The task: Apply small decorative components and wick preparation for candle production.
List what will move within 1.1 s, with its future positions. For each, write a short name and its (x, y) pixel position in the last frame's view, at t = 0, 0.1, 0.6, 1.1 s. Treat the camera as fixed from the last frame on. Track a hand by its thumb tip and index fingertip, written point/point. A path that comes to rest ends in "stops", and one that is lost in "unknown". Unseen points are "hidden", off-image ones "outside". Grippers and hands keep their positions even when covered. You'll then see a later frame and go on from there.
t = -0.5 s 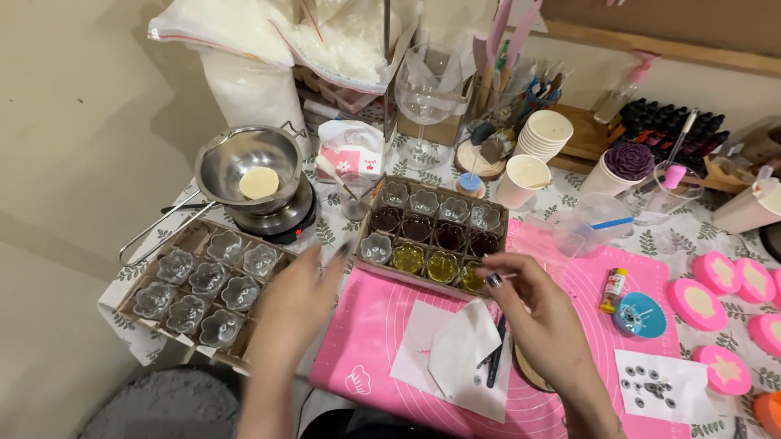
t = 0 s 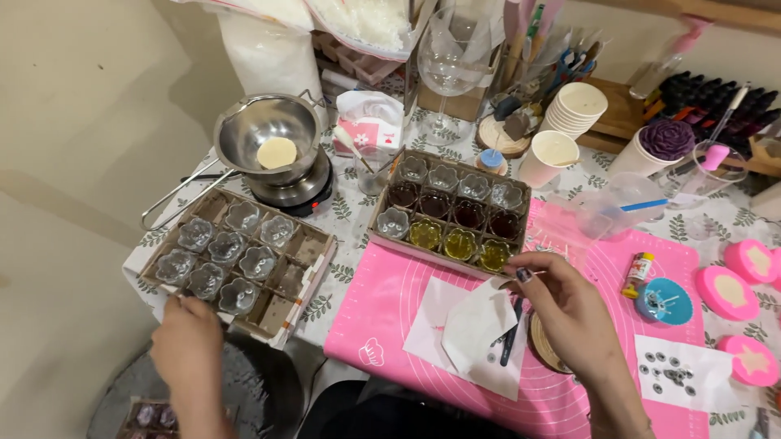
white folded tissue: (478, 327) (478, 327) (478, 327) (487, 314)
left hand: (192, 298)/(182, 303) (195, 297)/(187, 312) (203, 299)/(155, 282) (473, 326)/(463, 295)
right hand: (526, 280)/(515, 264) (530, 284)/(517, 268) (572, 306)/(564, 294) (624, 353)/(625, 334)

